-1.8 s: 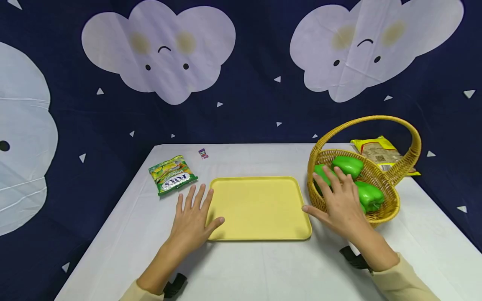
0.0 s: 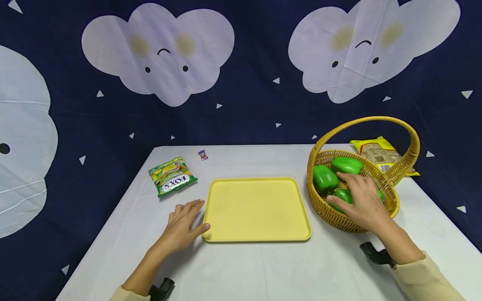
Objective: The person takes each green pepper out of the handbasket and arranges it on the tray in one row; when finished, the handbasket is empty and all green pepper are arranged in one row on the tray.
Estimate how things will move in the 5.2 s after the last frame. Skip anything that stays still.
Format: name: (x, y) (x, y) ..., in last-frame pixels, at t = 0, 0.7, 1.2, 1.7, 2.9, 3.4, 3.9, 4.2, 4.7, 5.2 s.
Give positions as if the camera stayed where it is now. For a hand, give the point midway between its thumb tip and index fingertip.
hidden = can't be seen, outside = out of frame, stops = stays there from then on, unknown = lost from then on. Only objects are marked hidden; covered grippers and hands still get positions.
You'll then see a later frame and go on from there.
green bell pepper: (342, 199) (342, 199) (342, 199) (342, 200) (342, 200) (342, 199) (342, 195) (340, 194) (331, 191) (313, 192)
left hand: (208, 214) (206, 216) (205, 218) (205, 221) (206, 225) stops
right hand: (334, 186) (338, 190) (339, 194) (339, 196) (339, 198) (340, 196) (343, 191) (343, 189) (334, 189) (316, 191)

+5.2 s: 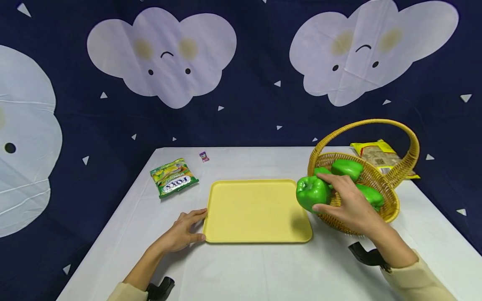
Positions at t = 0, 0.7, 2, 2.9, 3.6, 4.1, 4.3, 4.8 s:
green bell pepper: (313, 193) (289, 197) (250, 203) (232, 205) (222, 212) (218, 211) stops
right hand: (317, 192) (294, 197) (254, 201) (238, 204) (226, 210) (221, 209) stops

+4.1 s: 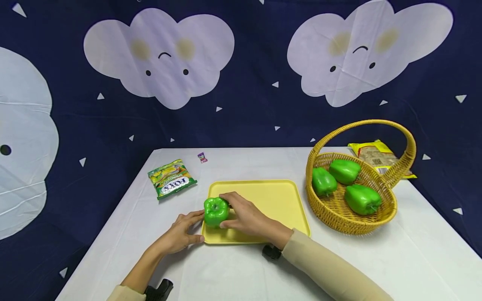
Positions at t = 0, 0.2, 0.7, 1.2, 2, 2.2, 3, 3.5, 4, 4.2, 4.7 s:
right hand: (220, 210) (219, 210) (217, 210) (223, 208) (251, 203) (260, 200) (306, 189) (329, 187) (348, 185) (352, 185) (359, 189)

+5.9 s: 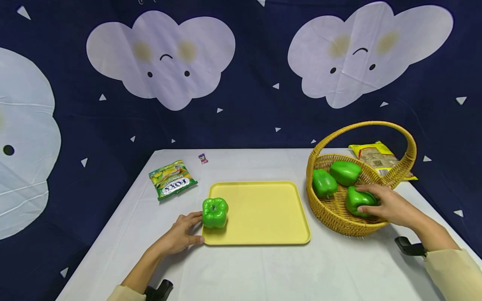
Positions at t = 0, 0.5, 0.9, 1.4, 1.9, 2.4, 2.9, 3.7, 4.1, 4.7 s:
green bell pepper: (361, 201) (355, 201) (352, 201) (351, 202) (352, 201) (350, 195) (344, 190) (320, 188) (304, 192) (284, 196)
right hand: (358, 200) (357, 201) (355, 198) (351, 199) (351, 198) (352, 193) (348, 190) (325, 190) (311, 193) (290, 196)

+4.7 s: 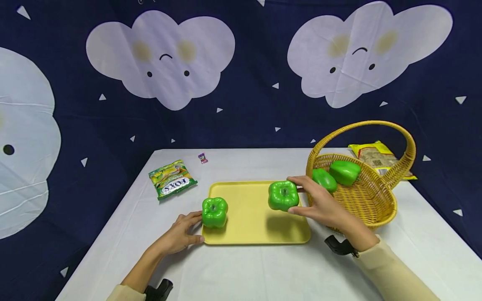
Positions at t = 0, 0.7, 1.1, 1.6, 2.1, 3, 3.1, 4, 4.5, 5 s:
green bell pepper: (283, 196) (263, 201) (255, 205) (247, 210) (242, 210) stops
right hand: (289, 195) (268, 199) (260, 203) (251, 207) (246, 208) (244, 208) (244, 208) (270, 193) (291, 184) (312, 175)

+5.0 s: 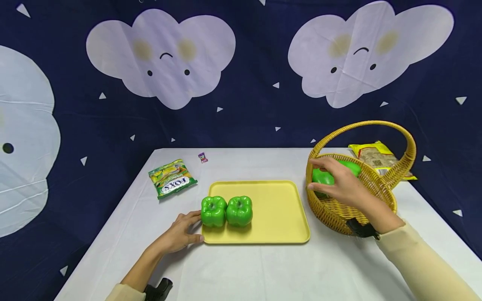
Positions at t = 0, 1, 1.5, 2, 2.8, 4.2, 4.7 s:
right hand: (312, 175) (338, 162) (339, 158) (339, 159) (343, 165) (347, 172) (347, 173)

